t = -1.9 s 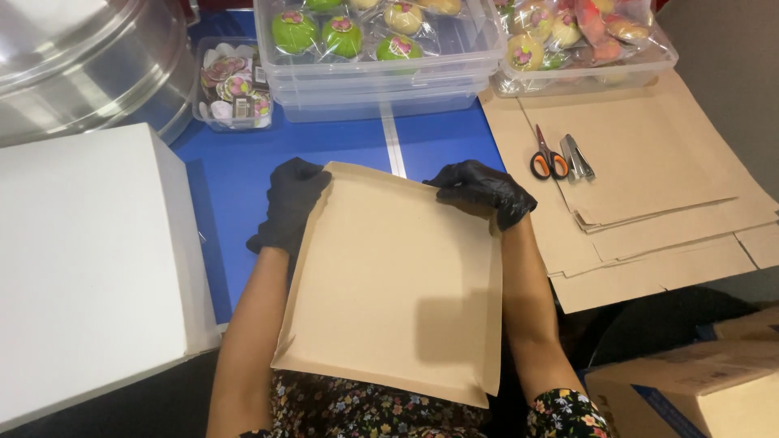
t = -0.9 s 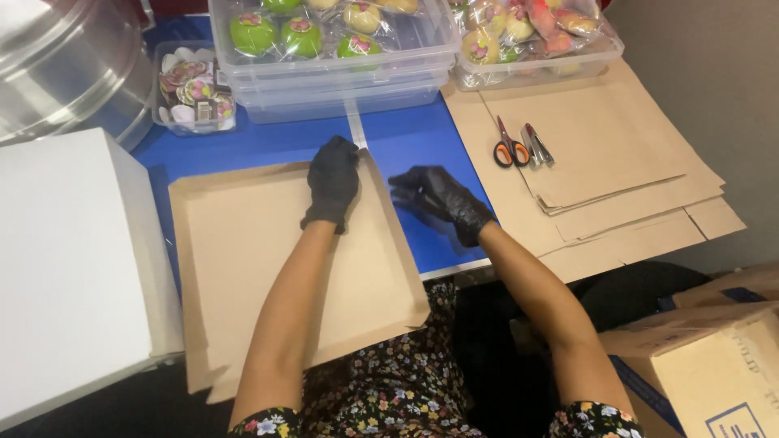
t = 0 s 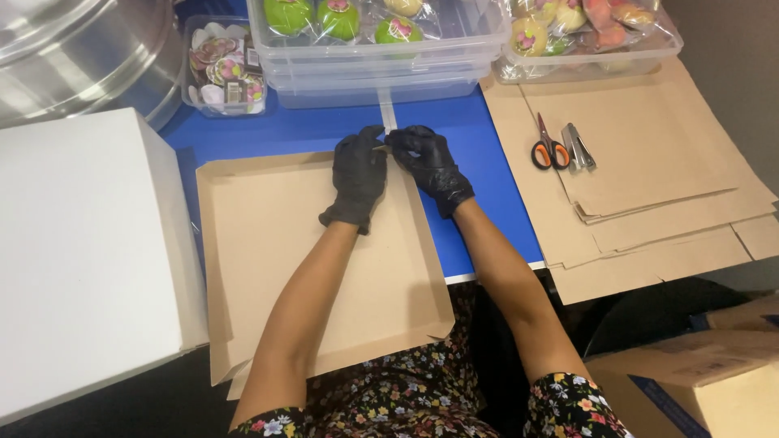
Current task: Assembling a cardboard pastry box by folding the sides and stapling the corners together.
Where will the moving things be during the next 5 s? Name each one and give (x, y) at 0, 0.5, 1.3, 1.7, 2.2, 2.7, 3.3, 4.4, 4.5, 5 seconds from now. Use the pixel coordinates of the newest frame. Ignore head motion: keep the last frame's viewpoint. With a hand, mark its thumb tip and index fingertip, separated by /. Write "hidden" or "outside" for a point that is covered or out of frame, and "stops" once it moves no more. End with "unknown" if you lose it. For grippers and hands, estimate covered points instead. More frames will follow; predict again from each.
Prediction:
small metal stapler: (577, 147) (577, 147) (577, 147) (577, 147) (577, 147) (596, 149) (440, 130) (419, 144) (415, 148) (400, 152)
right hand: (390, 147)/(385, 140) (386, 151)/(384, 136) (391, 151)/(402, 92) (389, 144)/(399, 96) (523, 115)/(525, 94) (593, 158)/(610, 156) (445, 132)/(427, 122) (408, 150)/(409, 126) (403, 156)/(404, 128) (393, 162)/(393, 139)

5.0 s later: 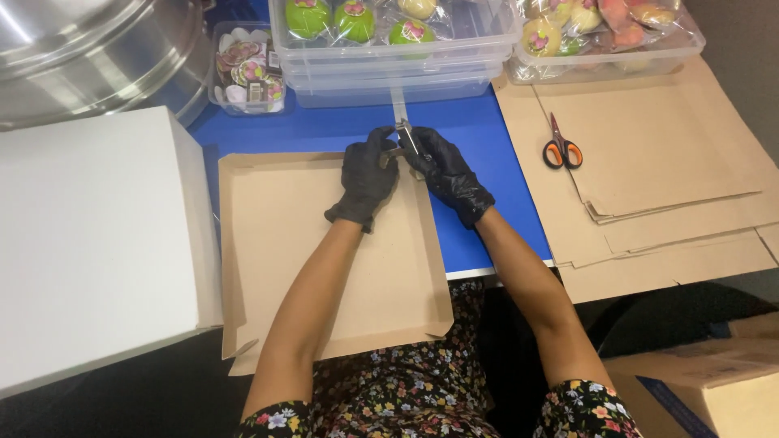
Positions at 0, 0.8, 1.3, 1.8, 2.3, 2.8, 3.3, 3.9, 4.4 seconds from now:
small metal stapler: (409, 144) (457, 122) (456, 124) (451, 128) (449, 131) (451, 121) (402, 128) (387, 140) (389, 139)
left hand: (393, 161)/(392, 130) (386, 152)/(382, 122) (387, 150)/(382, 126) (386, 151)/(381, 124) (385, 156)/(379, 127) (384, 155)/(377, 124) (387, 152)/(379, 120) stops
right hand: (404, 156)/(405, 134) (469, 117)/(449, 110) (466, 117)/(451, 114) (463, 119)/(447, 118) (462, 127)/(440, 118) (454, 123)/(448, 111) (401, 131)/(398, 116) (390, 145)/(395, 142) (386, 148)/(394, 145)

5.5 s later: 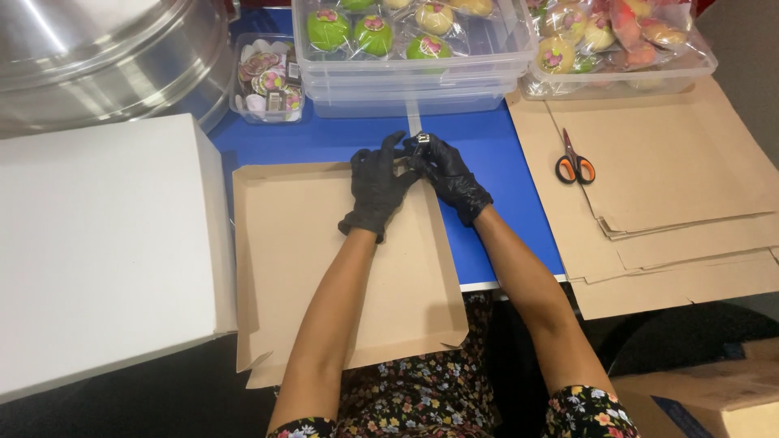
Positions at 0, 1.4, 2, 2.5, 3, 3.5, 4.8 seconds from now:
brown cardboard box tray: (348, 262) (353, 267) (376, 256) (387, 261) (399, 270) (417, 271) (424, 260)
small metal stapler: (416, 150) (483, 121) (507, 117) (491, 123) (476, 126) (491, 127) (355, 196)
left hand: (419, 172)/(403, 135) (409, 166)/(409, 134) (434, 139)/(437, 112) (293, 152)/(298, 160) (323, 164)/(320, 157) (331, 169)/(330, 166) (333, 169)/(329, 163)
right hand: (406, 155)/(411, 158) (482, 117)/(485, 108) (505, 112)/(512, 106) (487, 122)/(491, 110) (470, 119)/(474, 118) (482, 125)/(480, 109) (341, 196)/(338, 189)

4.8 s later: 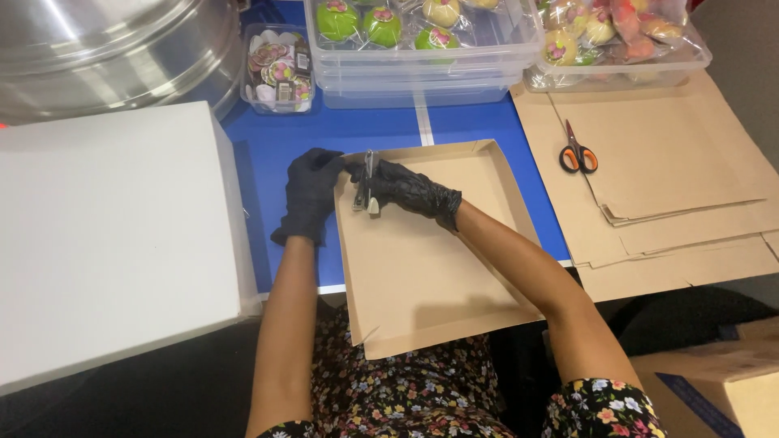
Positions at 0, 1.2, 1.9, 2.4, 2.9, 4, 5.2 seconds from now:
small metal stapler: (369, 183) (382, 165) (379, 175) (373, 174) (375, 169) (384, 142) (374, 167)
right hand: (356, 182)/(352, 176) (373, 168)/(370, 162) (366, 176)/(364, 169) (357, 172)/(354, 167) (356, 171)/(350, 167) (367, 151)/(372, 126) (358, 165)/(356, 168)

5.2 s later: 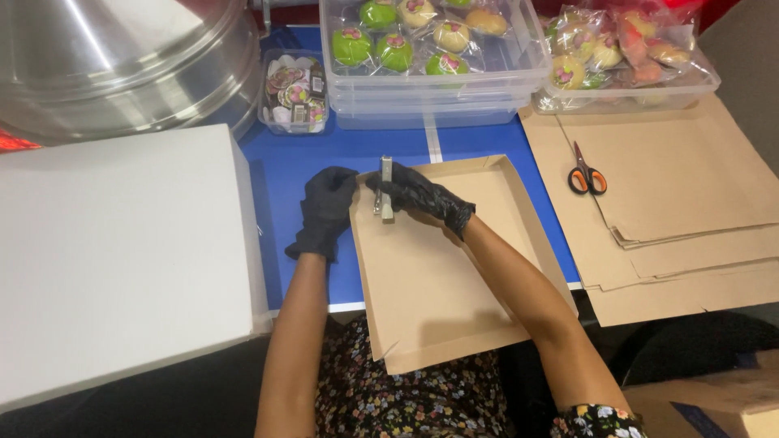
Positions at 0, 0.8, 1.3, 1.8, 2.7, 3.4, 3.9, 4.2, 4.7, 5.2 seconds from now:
small metal stapler: (385, 189) (388, 160) (379, 168) (373, 170) (371, 168) (368, 173) (365, 174) (366, 165) (391, 149) (505, 138)
left hand: (353, 176)/(354, 170) (355, 183)/(346, 158) (357, 184)/(349, 163) (360, 185)/(350, 166) (366, 195)/(357, 155) (369, 200)/(356, 164) (366, 198)/(351, 178) (367, 190)/(353, 173) (354, 179)/(350, 166) (363, 180)/(356, 166)
right hand: (370, 187)/(367, 188) (370, 181)/(372, 158) (372, 168)/(369, 172) (368, 173)/(366, 175) (365, 178)/(361, 176) (355, 182)/(356, 182) (358, 185)/(357, 177) (362, 181)/(359, 173) (378, 154)/(380, 141) (499, 136)/(505, 122)

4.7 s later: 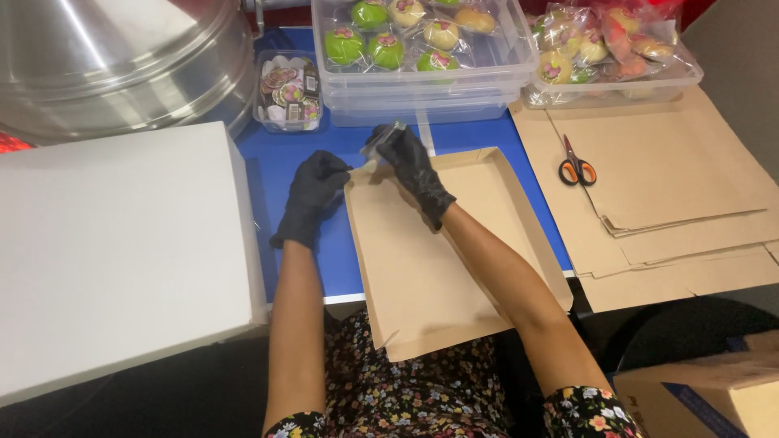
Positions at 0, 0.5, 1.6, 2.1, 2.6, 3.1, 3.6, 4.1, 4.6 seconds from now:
brown cardboard box tray: (453, 249) (452, 248) (414, 231) (408, 269) (390, 268) (387, 261) (382, 254) (362, 286) (368, 264)
small metal stapler: (383, 142) (494, 129) (493, 147) (496, 146) (495, 146) (502, 143) (504, 152) (479, 154) (475, 151)
left hand: (348, 174)/(344, 161) (356, 174)/(349, 160) (321, 165)/(326, 159) (329, 178)/(299, 190) (419, 153)/(407, 141) (321, 168)/(325, 157) (435, 170)/(439, 160) (478, 212)/(470, 197) (404, 151)/(404, 149)
right hand: (370, 147)/(372, 135) (488, 127)/(494, 114) (487, 145)/(492, 138) (498, 138)/(493, 133) (472, 147)/(485, 134) (503, 138)/(501, 130) (507, 144)/(502, 139) (482, 139)/(477, 135) (481, 140)/(469, 135)

